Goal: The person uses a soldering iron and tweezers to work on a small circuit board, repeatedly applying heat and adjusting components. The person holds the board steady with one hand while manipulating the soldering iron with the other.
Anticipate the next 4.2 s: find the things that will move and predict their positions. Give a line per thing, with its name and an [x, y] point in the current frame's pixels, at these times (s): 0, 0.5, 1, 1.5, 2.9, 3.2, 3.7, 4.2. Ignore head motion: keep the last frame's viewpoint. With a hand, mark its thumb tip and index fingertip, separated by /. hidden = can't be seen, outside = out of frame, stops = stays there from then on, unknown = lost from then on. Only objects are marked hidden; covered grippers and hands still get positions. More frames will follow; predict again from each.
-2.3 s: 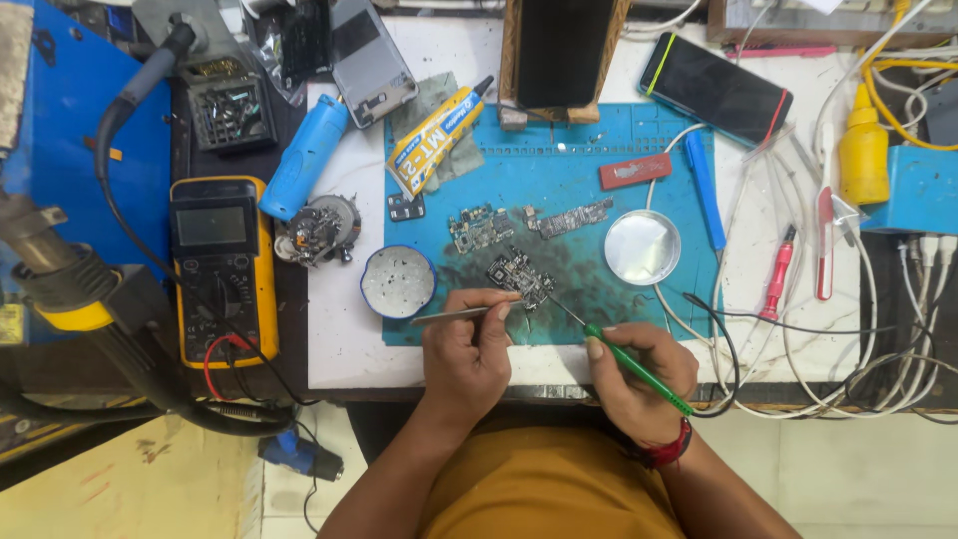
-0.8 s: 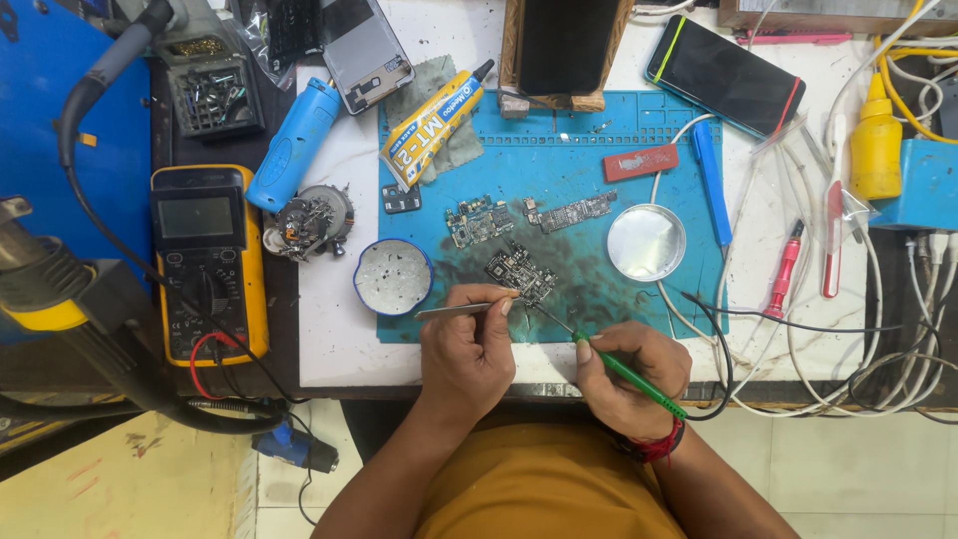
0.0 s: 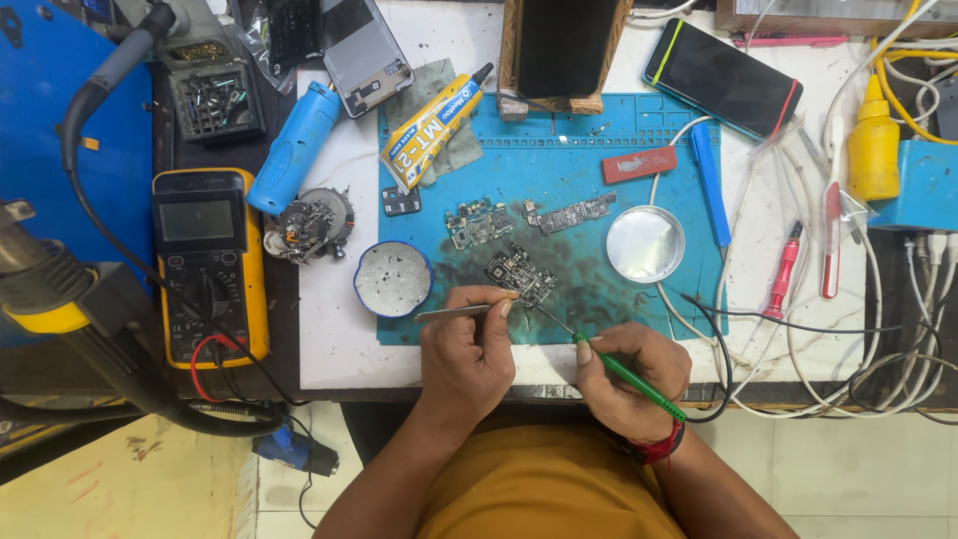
green soldering iron: [611, 364] [609, 364] [608, 365] [607, 365] [604, 367] [613, 370] [576, 326] [595, 325]
right hand: [583, 346]/[600, 342] [581, 346]/[599, 343] [581, 346]/[599, 344] [580, 347]/[597, 344] [574, 350]/[593, 348] [590, 350]/[604, 347] [547, 330]/[550, 295] [573, 314]/[573, 274]

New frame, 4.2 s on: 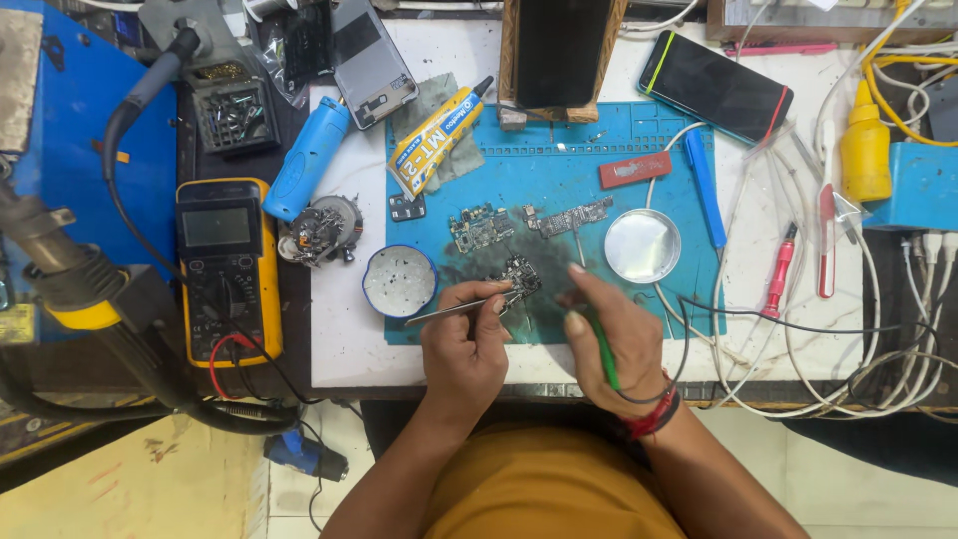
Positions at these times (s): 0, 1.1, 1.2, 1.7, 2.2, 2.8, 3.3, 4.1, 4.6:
green soldering iron: [594, 320] [606, 349] stops
metal tweezers: [458, 308] [478, 307] stops
right hand: [573, 311]/[572, 272] [582, 333]/[594, 326] [582, 333]/[593, 326] [585, 330]/[596, 324] [581, 333]/[592, 329] [581, 335]/[592, 331] [581, 336]/[591, 331] [577, 339]/[587, 332] [583, 334]/[594, 327]

